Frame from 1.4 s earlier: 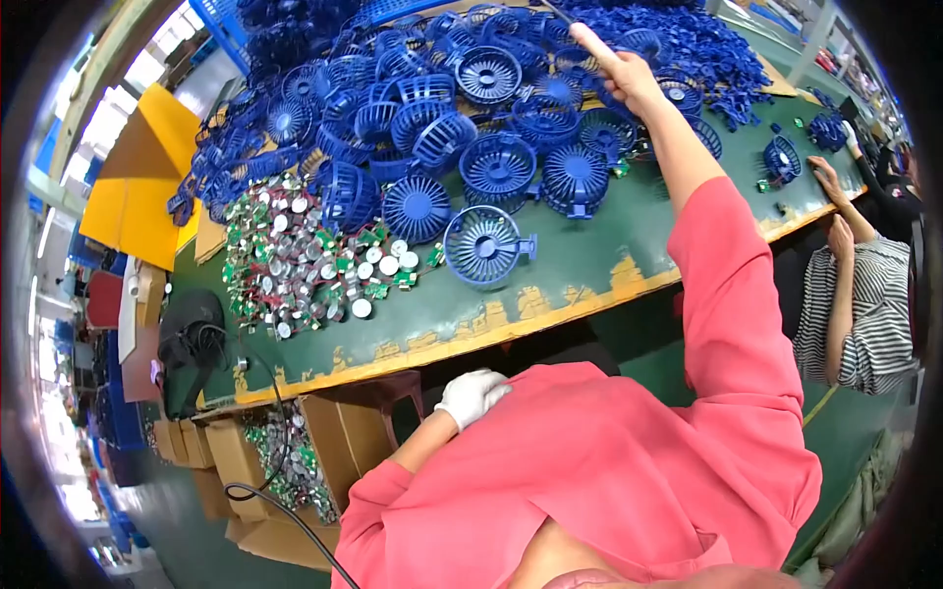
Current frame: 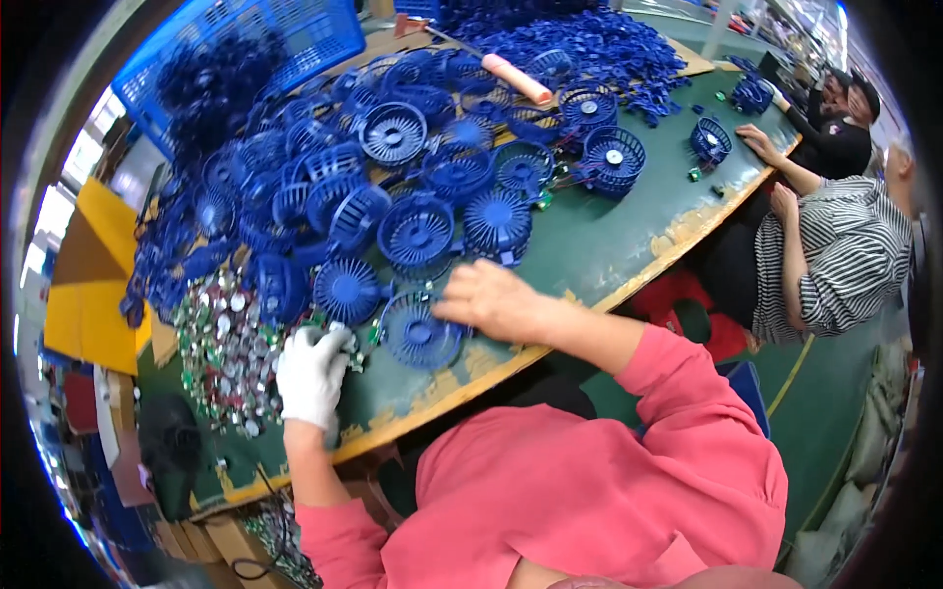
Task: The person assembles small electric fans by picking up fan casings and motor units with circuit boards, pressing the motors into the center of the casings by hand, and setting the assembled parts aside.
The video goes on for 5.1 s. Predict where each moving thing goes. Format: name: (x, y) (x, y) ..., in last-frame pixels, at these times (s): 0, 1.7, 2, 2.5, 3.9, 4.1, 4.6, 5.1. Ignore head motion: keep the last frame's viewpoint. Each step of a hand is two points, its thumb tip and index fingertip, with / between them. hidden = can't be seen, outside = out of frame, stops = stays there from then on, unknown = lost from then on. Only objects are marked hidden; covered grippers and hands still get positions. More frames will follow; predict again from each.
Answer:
blue fan casing: (423, 330) (437, 355) (437, 362) stops
blue fan casing: (497, 224) (497, 224) (497, 224) (497, 224) (507, 188) (540, 223) (582, 290) (576, 290)
silver motor with green circuit board: (339, 342) (411, 397) (433, 365) (443, 366) stops
silver motor with green circuit board: hidden hidden hidden hidden hidden (330, 338) (241, 274) (258, 265)
left hand: (338, 357)/(342, 335) (413, 405)/(393, 363) (441, 406)/(410, 364) (426, 403)/(425, 380) (348, 344)/(345, 328) (357, 353)/(347, 334) (248, 287)/(241, 271) (275, 275)/(253, 244)
right hand: (465, 320)/(443, 313) (442, 423)/(405, 385) (450, 369)/(425, 353) (456, 372)/(459, 363) (504, 210)/(504, 151) (529, 238)/(533, 165) (587, 320)/(597, 246) (564, 327)/(577, 319)

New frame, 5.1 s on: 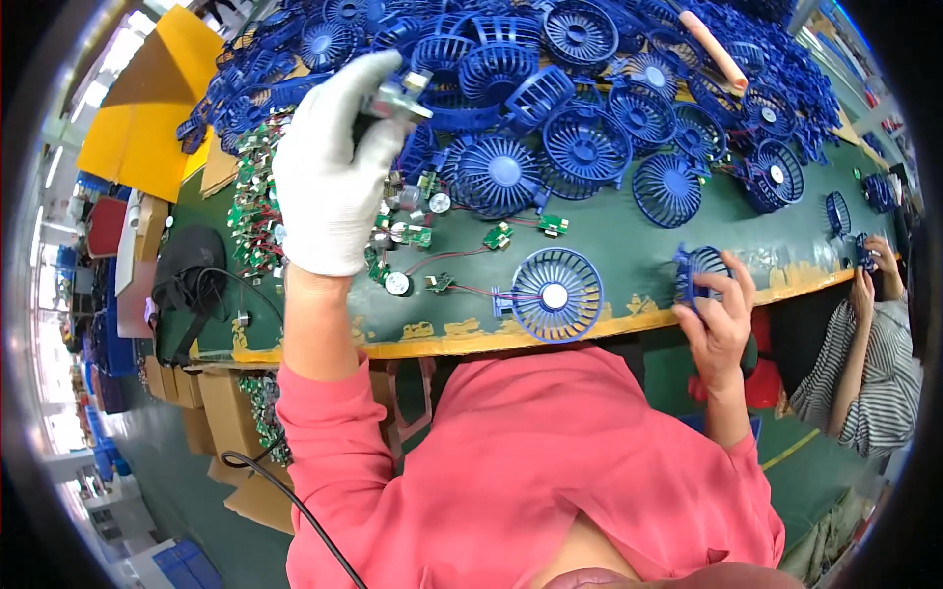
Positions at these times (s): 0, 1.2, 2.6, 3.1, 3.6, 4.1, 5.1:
blue fan casing: (703, 280) (556, 292) (558, 294) (558, 294) (558, 294) hidden hidden
blue fan casing: (667, 188) (667, 188) (662, 188) (699, 213) (681, 254) (561, 297) (557, 292)
silver motor with green circuit board: (392, 102) (549, 294) (557, 294) (557, 294) (557, 294) hidden hidden
silver motor with green circuit board: hidden hidden (443, 222) (383, 144) (377, 254) (499, 296) (560, 281)
left hand: (410, 121)/(393, 76) (547, 365)/(526, 267) (449, 247)/(459, 231) (394, 165)/(374, 141) (369, 257)/(339, 240) (477, 330)/(484, 304) (512, 336)/(521, 304)
right hand: (675, 310)/(692, 308) (551, 339)/(541, 302) (645, 219)/(673, 156) (695, 228)/(701, 174) (687, 227)/(687, 231) (573, 257)/(576, 228) (569, 307)/(573, 303)

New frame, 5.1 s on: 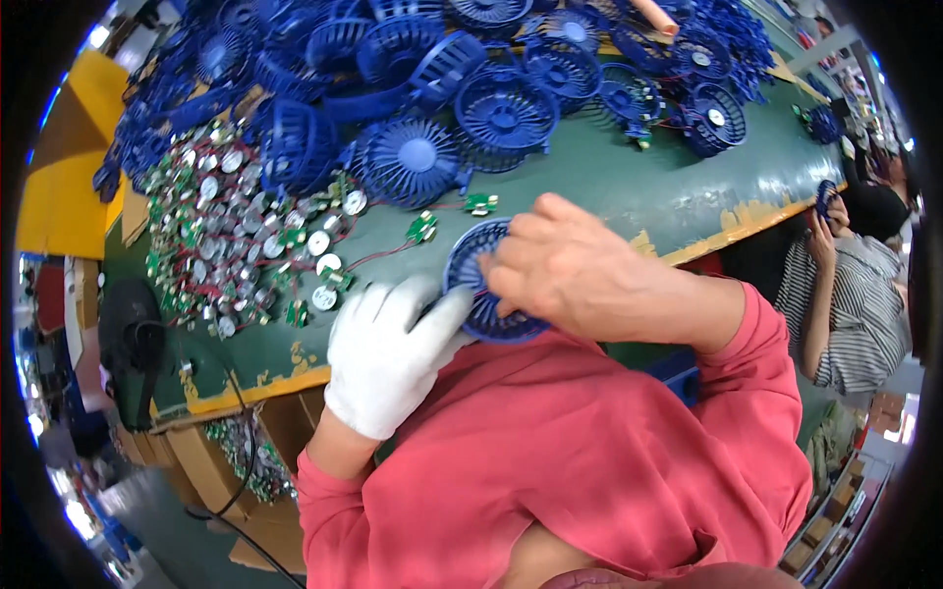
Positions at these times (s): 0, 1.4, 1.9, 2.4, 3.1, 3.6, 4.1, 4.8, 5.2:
blue fan casing: (498, 280) (739, 91) stops
blue fan casing: (629, 97) (629, 97) (629, 97) (629, 97) (616, 175) (508, 277) (500, 278) (502, 288) (501, 290)
stack of blue fan casings with motors: (713, 119) (713, 119) (741, 117) (699, 65) stops
silver motor with green circuit board: (498, 278) hidden (741, 87) stops
silver motor with green circuit board: hidden hidden hidden hidden (287, 288) (282, 205) (490, 315) (500, 290) (499, 294)
left hand: (459, 333)/(461, 298) (486, 308)/(489, 262) (483, 304)/(488, 263) (491, 302)/(492, 260) (304, 287)/(278, 280) (240, 227)/(241, 220) (462, 330)/(467, 314) (482, 339)/(476, 299) (469, 338)/(470, 306)
right hand: (513, 292)/(517, 287) (749, 127)/(752, 95) (717, 146)/(723, 100) (736, 107)/(731, 76) (636, 224)/(641, 210) (501, 344)/(495, 321) (485, 332)/(457, 305) (516, 302)/(503, 277) (512, 310)/(513, 295)

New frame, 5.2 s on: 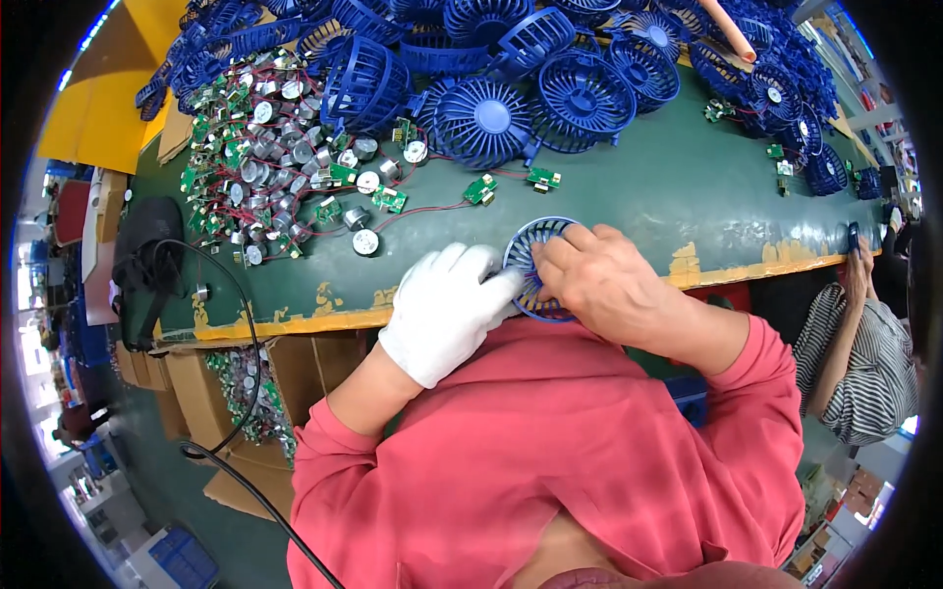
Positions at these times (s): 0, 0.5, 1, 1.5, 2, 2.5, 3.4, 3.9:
blue fan casing: (585, 94) (585, 94) (637, 88) (560, 270) (570, 258) stops
silver motor with green circuit board: (365, 241) (354, 238) (302, 219) (288, 312) (505, 326) (557, 267) stops
left hand: (506, 310)/(515, 277) (369, 268)/(371, 234) (326, 229)/(300, 182) (255, 368)/(299, 280) (520, 363)/(504, 250) (518, 317)/(532, 262) (489, 295)/(499, 253) (399, 154)/(380, 147)
right hand: (554, 290)/(557, 276) (587, 215)/(577, 166) (681, 137)/(648, 146) (580, 255)/(583, 241) (536, 347)/(526, 298) (565, 290)/(557, 255) (565, 282)/(546, 243) (559, 126)/(565, 77)

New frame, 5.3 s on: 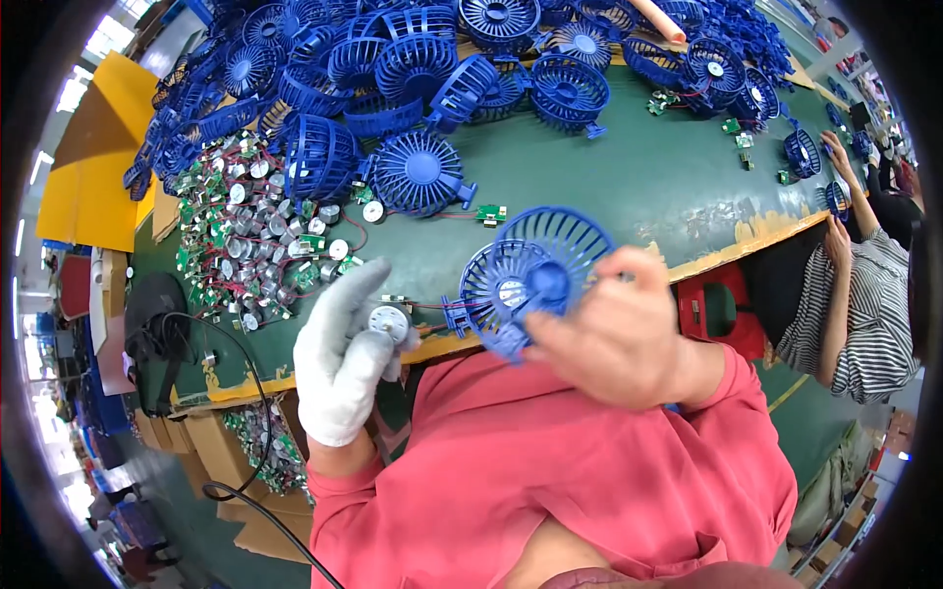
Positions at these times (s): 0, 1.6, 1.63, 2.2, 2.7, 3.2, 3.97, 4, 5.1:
blue fan casing: (545, 275) (510, 293) (510, 292) (510, 294) (510, 294) (510, 294) (510, 294) (510, 294) hidden
blue fan casing: (417, 172) (417, 172) (417, 172) (410, 173) (445, 151) (461, 145) (630, 208) (625, 207) (490, 296)
blue fan casing: (464, 91) (464, 91) (464, 91) (464, 91) (492, 87) (519, 126) stops
silver motor with green circuit board: (387, 324) (507, 295) (508, 294) (510, 295) (510, 295) (510, 295) (510, 295) (510, 295) hidden
silver motor with green circuit board: (373, 211) (373, 211) (373, 211) (373, 211) (387, 220) (288, 208) (296, 277) (300, 280) (385, 339)
left hand: (376, 327)/(373, 264) (471, 350)/(475, 304) (473, 350)/(472, 299) (371, 223)/(357, 202) (397, 233)/(379, 210) (293, 211)/(275, 191) (267, 292)/(278, 234) (275, 291)/(286, 237) (387, 341)/(381, 272)
right hand: (541, 345)/(540, 316) (526, 316)/(515, 290) (526, 316)/(512, 289) (441, 212)/(389, 142) (492, 181)/(467, 130) (447, 197)/(408, 108) (618, 253)/(674, 159) (615, 259)/(656, 177) (504, 380)/(490, 329)

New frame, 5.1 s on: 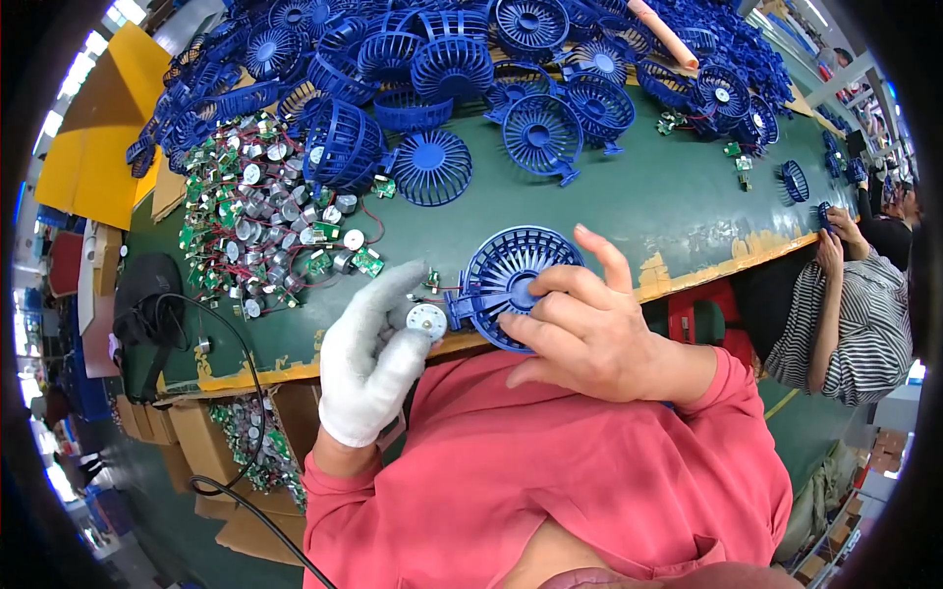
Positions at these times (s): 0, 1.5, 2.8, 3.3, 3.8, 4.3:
blue fan casing: (525, 287) (522, 279) (758, 143) stops
blue fan casing: (542, 135) (542, 135) (542, 135) (542, 135) (545, 134) (531, 228)
silver motor with green circuit board: (426, 321) (517, 280) (763, 141) stops
silver motor with green circuit board: (354, 239) (354, 239) (354, 239) (359, 248) (364, 257) (299, 226)
left hand: (410, 330)/(406, 262) (485, 337)/(487, 282) (508, 333)/(509, 291) (390, 254)/(368, 225) (374, 271)/(356, 249) (321, 232)/(293, 209)
right hand: (519, 376)/(512, 324) (535, 314)/(535, 281) (743, 202)/(763, 186) (606, 168)/(586, 133) (588, 167)/(569, 146) (537, 280)/(538, 265)

